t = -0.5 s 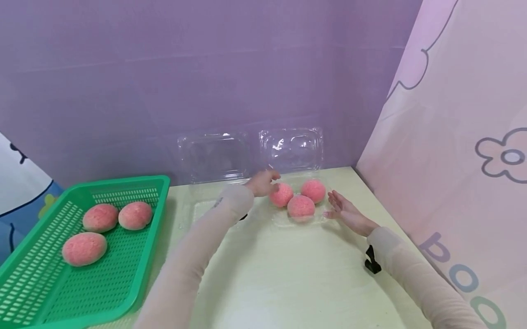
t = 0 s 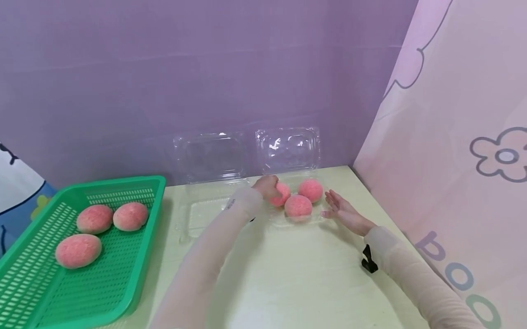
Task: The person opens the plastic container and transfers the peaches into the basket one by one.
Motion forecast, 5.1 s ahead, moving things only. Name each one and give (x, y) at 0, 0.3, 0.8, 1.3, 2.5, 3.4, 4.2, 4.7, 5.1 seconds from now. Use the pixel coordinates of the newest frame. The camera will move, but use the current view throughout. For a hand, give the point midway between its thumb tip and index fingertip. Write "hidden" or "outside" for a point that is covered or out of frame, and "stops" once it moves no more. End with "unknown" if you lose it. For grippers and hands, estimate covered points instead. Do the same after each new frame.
pink peach: (279, 194) (280, 194) (284, 193) (287, 192) (288, 189) (284, 185) (280, 196) (274, 200) (266, 199)
left hand: (279, 189) (281, 192) (280, 196) (285, 196) (285, 191) (285, 186) (281, 198) (276, 202) (267, 201)

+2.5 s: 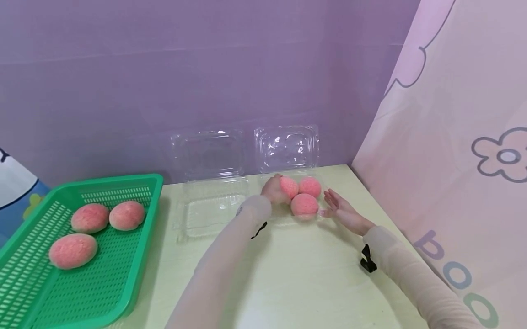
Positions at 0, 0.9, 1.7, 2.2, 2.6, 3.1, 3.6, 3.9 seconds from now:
pink peach: (287, 188) (283, 184) (280, 195) (274, 200) (265, 198) (250, 201) (220, 200) hidden
left hand: (284, 190) (284, 185) (280, 197) (275, 201) (266, 201) (251, 202) (223, 200) unknown

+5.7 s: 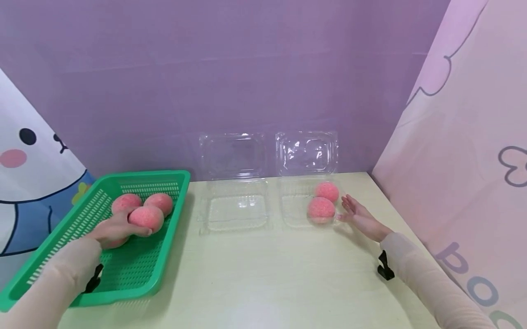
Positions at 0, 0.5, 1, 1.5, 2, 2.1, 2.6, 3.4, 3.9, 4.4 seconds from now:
left hand: (145, 217) (149, 223) (148, 226) (150, 227) (148, 227) (147, 228) (139, 224) (143, 186) (194, 180) (244, 193)

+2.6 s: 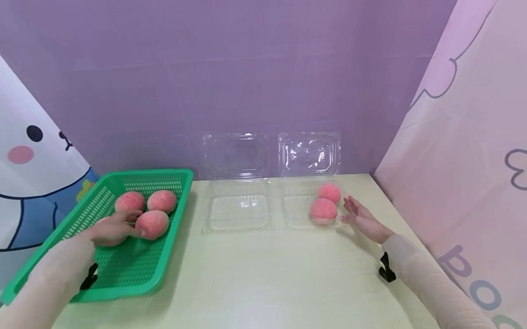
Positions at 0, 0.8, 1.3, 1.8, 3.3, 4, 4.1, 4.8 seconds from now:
left hand: (142, 222) (147, 184) (197, 179) (246, 193) (315, 203) (323, 207) (323, 208) (323, 213)

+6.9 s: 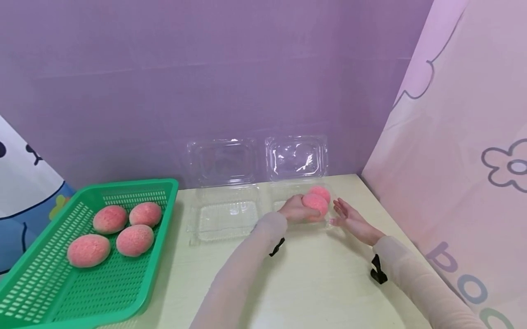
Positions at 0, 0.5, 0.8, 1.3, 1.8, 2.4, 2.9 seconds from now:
pink peach: (315, 207) (311, 202) (308, 202) (300, 202) (291, 199) (281, 194) (279, 189)
left hand: (315, 208) (312, 203) (312, 203) (303, 205) (292, 201) (282, 196) (280, 190)

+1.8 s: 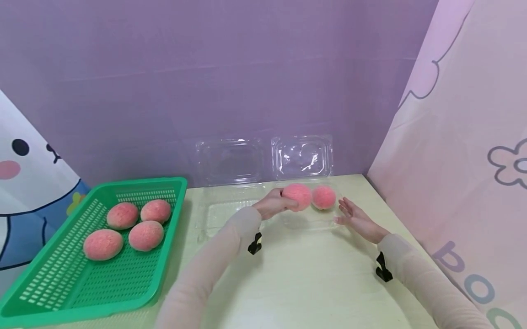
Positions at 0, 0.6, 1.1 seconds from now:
pink peach: (296, 197) (286, 193) (284, 188)
left hand: (297, 200) (287, 194) (285, 188)

